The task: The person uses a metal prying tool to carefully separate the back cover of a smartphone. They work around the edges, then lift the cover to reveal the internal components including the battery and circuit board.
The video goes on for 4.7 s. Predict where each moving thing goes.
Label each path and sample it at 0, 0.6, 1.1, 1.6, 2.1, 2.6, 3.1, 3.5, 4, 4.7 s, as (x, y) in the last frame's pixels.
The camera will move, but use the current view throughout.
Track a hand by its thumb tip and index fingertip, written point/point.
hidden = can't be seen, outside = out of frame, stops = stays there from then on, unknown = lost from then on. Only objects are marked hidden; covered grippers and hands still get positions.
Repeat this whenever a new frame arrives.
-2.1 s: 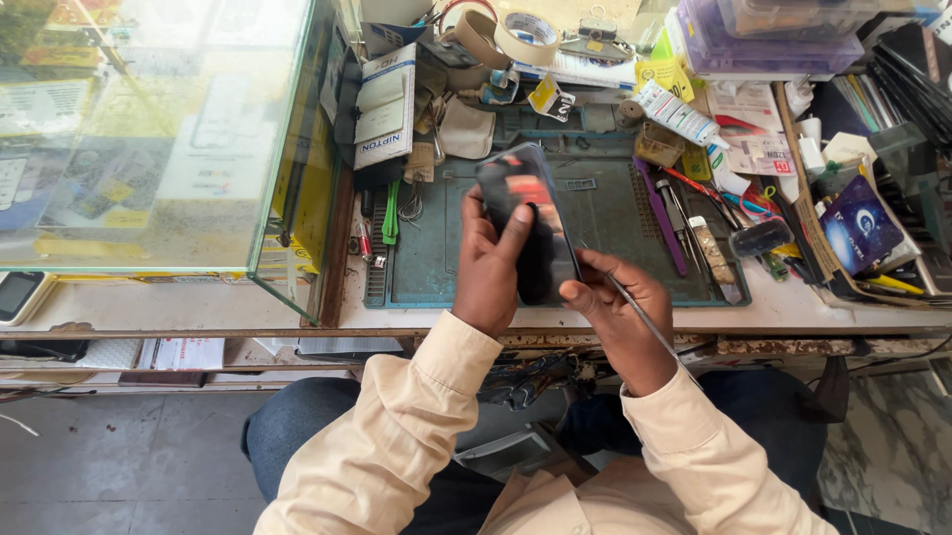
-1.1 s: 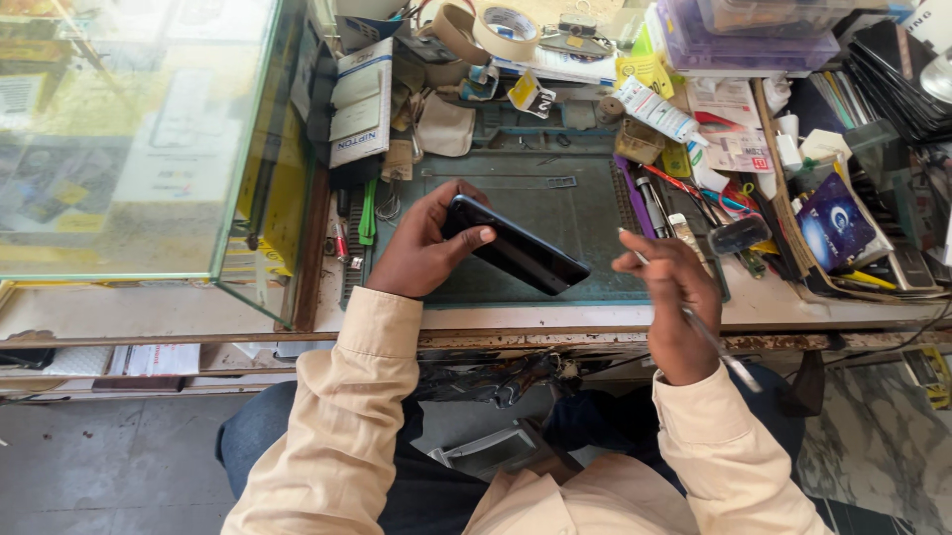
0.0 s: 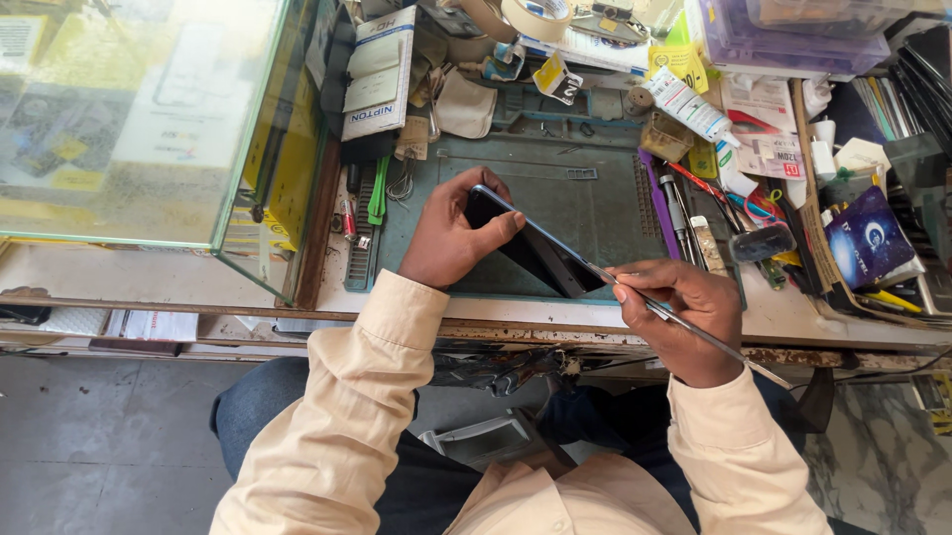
black smartphone with blue frame: (535, 244) (540, 243) (532, 240) (527, 237) (527, 231) (542, 232) (545, 221) (577, 229) (568, 221) (593, 230)
long thin metal prying tool: (684, 324) (674, 338) (639, 331) (617, 316) (593, 294) (613, 285) (601, 285) (655, 287) (627, 298) (733, 295)
left hand: (520, 220)/(503, 212) (545, 229)/(510, 214) (540, 239)/(508, 211) (543, 243)/(508, 218) (548, 238)/(521, 216) (550, 235)/(533, 182) (559, 229)/(543, 180) (592, 245)/(569, 189) (600, 219)/(552, 193) (613, 240)/(580, 208)
right hand: (622, 296)/(623, 283) (614, 294)/(619, 282) (586, 280)/(594, 278) (562, 262)/(567, 252) (541, 244)/(546, 233) (564, 232)/(578, 223) (550, 215)/(562, 214) (596, 222)/(613, 226) (584, 231)/(600, 227) (621, 229)/(641, 221)

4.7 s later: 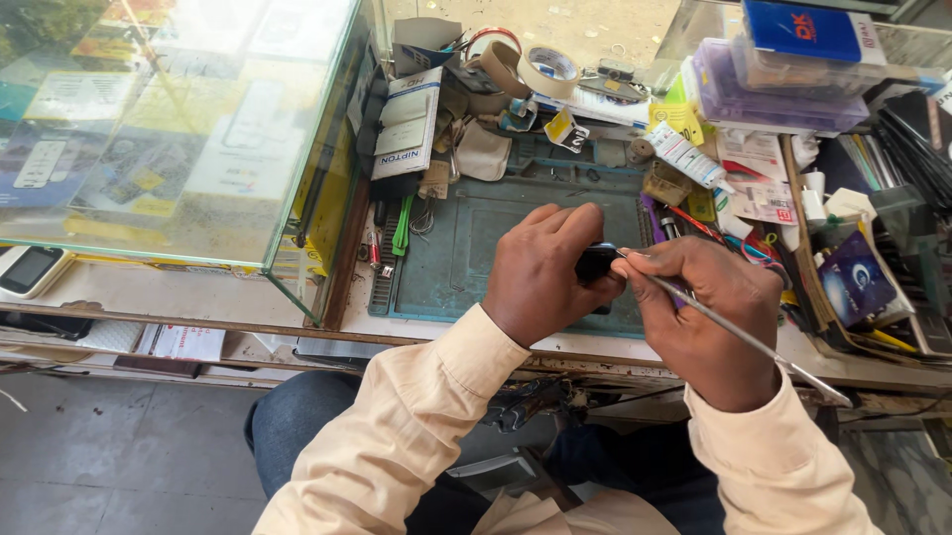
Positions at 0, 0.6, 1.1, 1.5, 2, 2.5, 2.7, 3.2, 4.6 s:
black smartphone with blue frame: (598, 265) (642, 274) (614, 290) (620, 304) (567, 265) (563, 276) (563, 275) (555, 273) (577, 274)
long thin metal prying tool: (729, 327) (706, 381) (644, 383) (667, 404) (733, 289) hidden hidden hidden hidden
flat dark pry card: (771, 275) (771, 275) (771, 275) (771, 275) (771, 275) (746, 282) (742, 283) (720, 273) (659, 291)
left hand: (616, 275)/(586, 244) (646, 286)/(636, 246) (625, 306)/(605, 268) (630, 309)/(613, 286) (585, 260)/(558, 242) (579, 275)/(552, 254) (583, 274)/(556, 254) (571, 266)/(544, 247) (601, 281)/(571, 258)
right hand: (623, 263)/(642, 257) (650, 288)/(669, 287) (622, 309)/(643, 307) (629, 346)/(651, 324) (718, 309)/(735, 327) (748, 291)/(764, 271) (735, 305)/(759, 260) (700, 288)/(716, 252) (614, 281)/(619, 265)

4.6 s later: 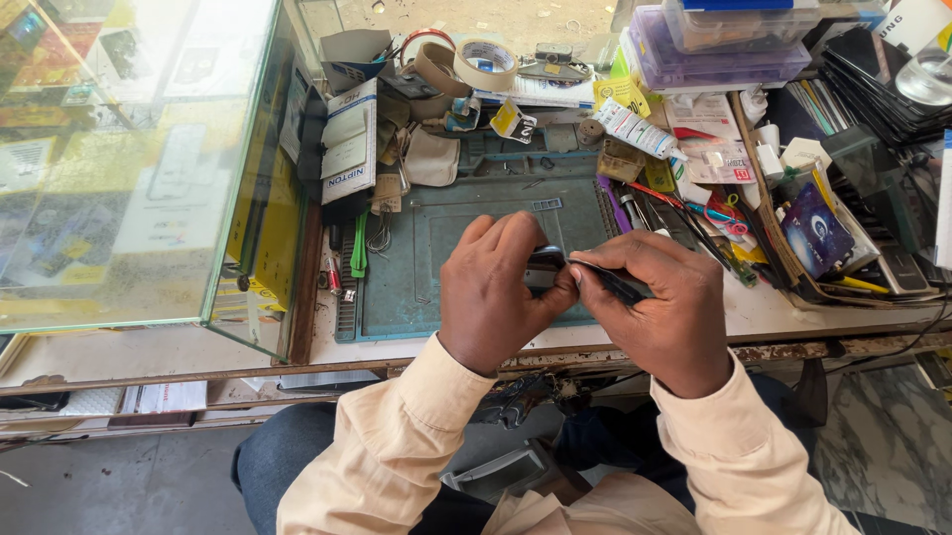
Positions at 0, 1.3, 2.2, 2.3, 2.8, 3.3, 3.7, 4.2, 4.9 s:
black smartphone with blue frame: (544, 267) (570, 263) (605, 248) (605, 250) (605, 253) (579, 251) (576, 255) (605, 255) (605, 249)
flat dark pry card: (613, 279) (614, 281) (664, 270) (666, 271) (661, 254) (660, 279) (629, 286) (651, 275) (643, 257)
left hand: (570, 270)/(535, 253) (591, 268)/(553, 253) (626, 257)/(587, 240) (626, 257)/(586, 244) (640, 258)/(605, 230) (598, 270)/(553, 209) (593, 284)/(560, 223) (606, 277)/(578, 246) (612, 274)/(574, 241)
right hand: (581, 269)/(583, 252) (593, 260)/(597, 251) (638, 247)/(648, 244) (639, 247)/(647, 243) (648, 250)/(646, 233) (634, 258)/(636, 235) (614, 264)/(609, 238) (634, 246)/(633, 230) (624, 236)/(610, 218)

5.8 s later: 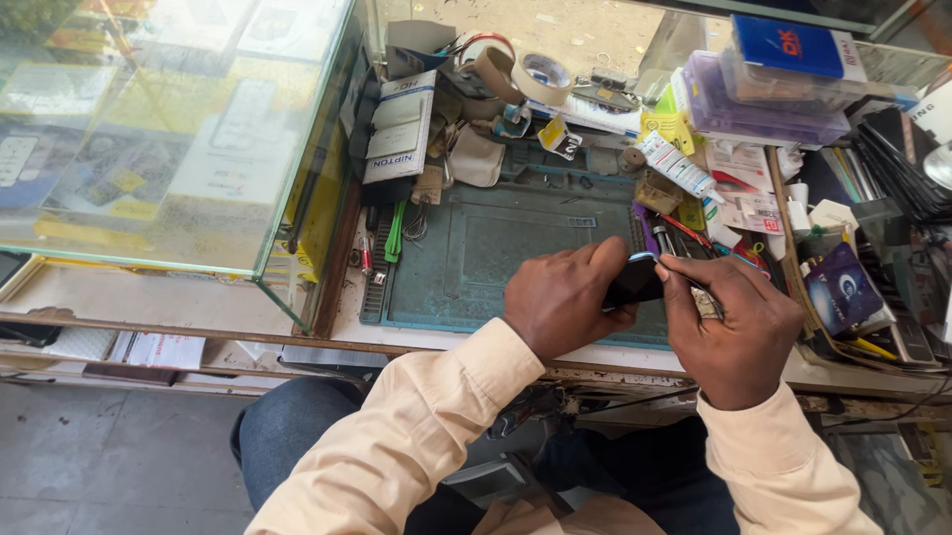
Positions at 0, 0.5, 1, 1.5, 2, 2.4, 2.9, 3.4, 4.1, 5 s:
black smartphone with blue frame: (635, 279) (630, 287) (636, 282) (634, 287) (606, 274) (594, 278) (617, 286) (609, 276) (611, 278) (617, 287)
flat dark pry card: (696, 290) (673, 300) (700, 283) (706, 297) (696, 306) (673, 300) (695, 286) (719, 287) (698, 271) (683, 316)
left hand: (630, 302)/(605, 268) (626, 306)/(604, 271) (630, 303)/(607, 267) (626, 307)/(606, 271) (616, 296)/(577, 258) (608, 300)/(573, 260) (615, 307)/(584, 270) (615, 297)/(580, 261) (613, 303)/(583, 259) (621, 303)/(592, 271)
right hand: (667, 265)/(674, 253) (663, 286)/(659, 264) (665, 263)/(669, 259) (671, 283)/(678, 268) (661, 288)/(671, 273) (644, 287)/(652, 270) (658, 279)/(671, 264) (695, 287)/(725, 273) (683, 284)/(711, 245) (655, 292)/(665, 276)

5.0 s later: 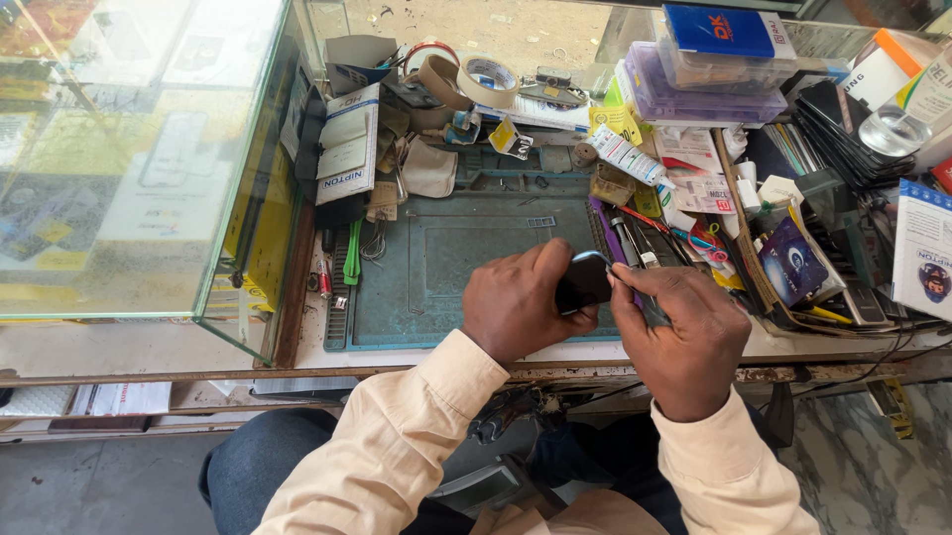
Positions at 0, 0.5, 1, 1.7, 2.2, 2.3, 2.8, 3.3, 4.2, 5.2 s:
black smartphone with blue frame: (585, 281) (595, 276) (545, 284) (533, 288) (527, 297) (526, 297) (525, 295) (524, 296) (532, 293) (480, 237)
flat dark pry card: (649, 303) (652, 284) (641, 297) (625, 301) (625, 306) (626, 306) (627, 301) (629, 299) (628, 300) (615, 307)
left hand: (591, 296)/(558, 268) (597, 293)/(568, 267) (557, 305)/(562, 267) (569, 313)/(553, 275) (563, 309)/(555, 279) (560, 307)/(555, 279) (564, 313)/(559, 277) (567, 307)/(562, 281) (568, 322)/(548, 282) (520, 237)/(494, 211)
right hand: (620, 283)/(627, 265) (620, 261)/(624, 248) (609, 280)/(619, 270) (598, 289)/(603, 284) (596, 290)/(604, 287) (597, 289)/(603, 286) (601, 288)/(604, 282) (604, 286)/(608, 278) (602, 294)/(603, 281) (661, 292)/(670, 278)

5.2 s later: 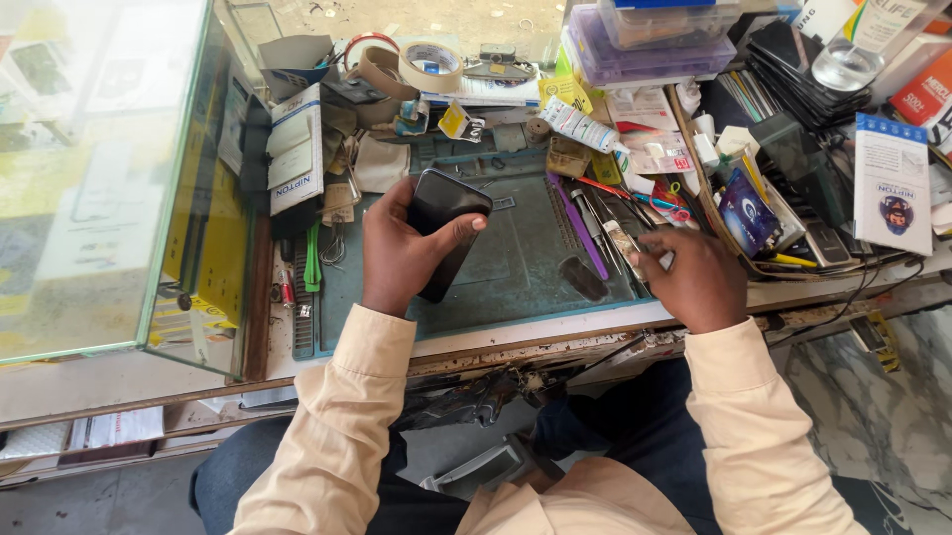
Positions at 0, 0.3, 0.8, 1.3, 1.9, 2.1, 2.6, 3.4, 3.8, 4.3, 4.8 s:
black smartphone with blue frame: (445, 226) (437, 224) (433, 231) (441, 236) (476, 240) (490, 242) (492, 235) (497, 242) (498, 242) (505, 243) (516, 249)
long thin metal prying tool: hidden hidden hidden hidden (655, 243) (618, 241) (652, 206) (613, 276) (610, 285) (606, 298) (631, 282)
left hand: (483, 221)/(456, 198) (484, 236)/(430, 200) (474, 249)/(433, 189) (481, 258)/(442, 196) (506, 260)/(461, 213) (519, 262)/(475, 208) (520, 257)/(478, 209) (525, 264)/(485, 215) (528, 265)/(488, 218) (531, 267)/(494, 215) (539, 271)/(496, 231)
right hand: (637, 256)/(645, 241) (648, 262)/(651, 243) (660, 262)/(658, 238) (661, 262)/(666, 233) (617, 237)/(625, 229) (599, 232)/(603, 221) (643, 210)/(661, 168) (528, 245)/(531, 225) (531, 252)/(531, 236) (535, 255)/(537, 243) (537, 243)/(542, 233)

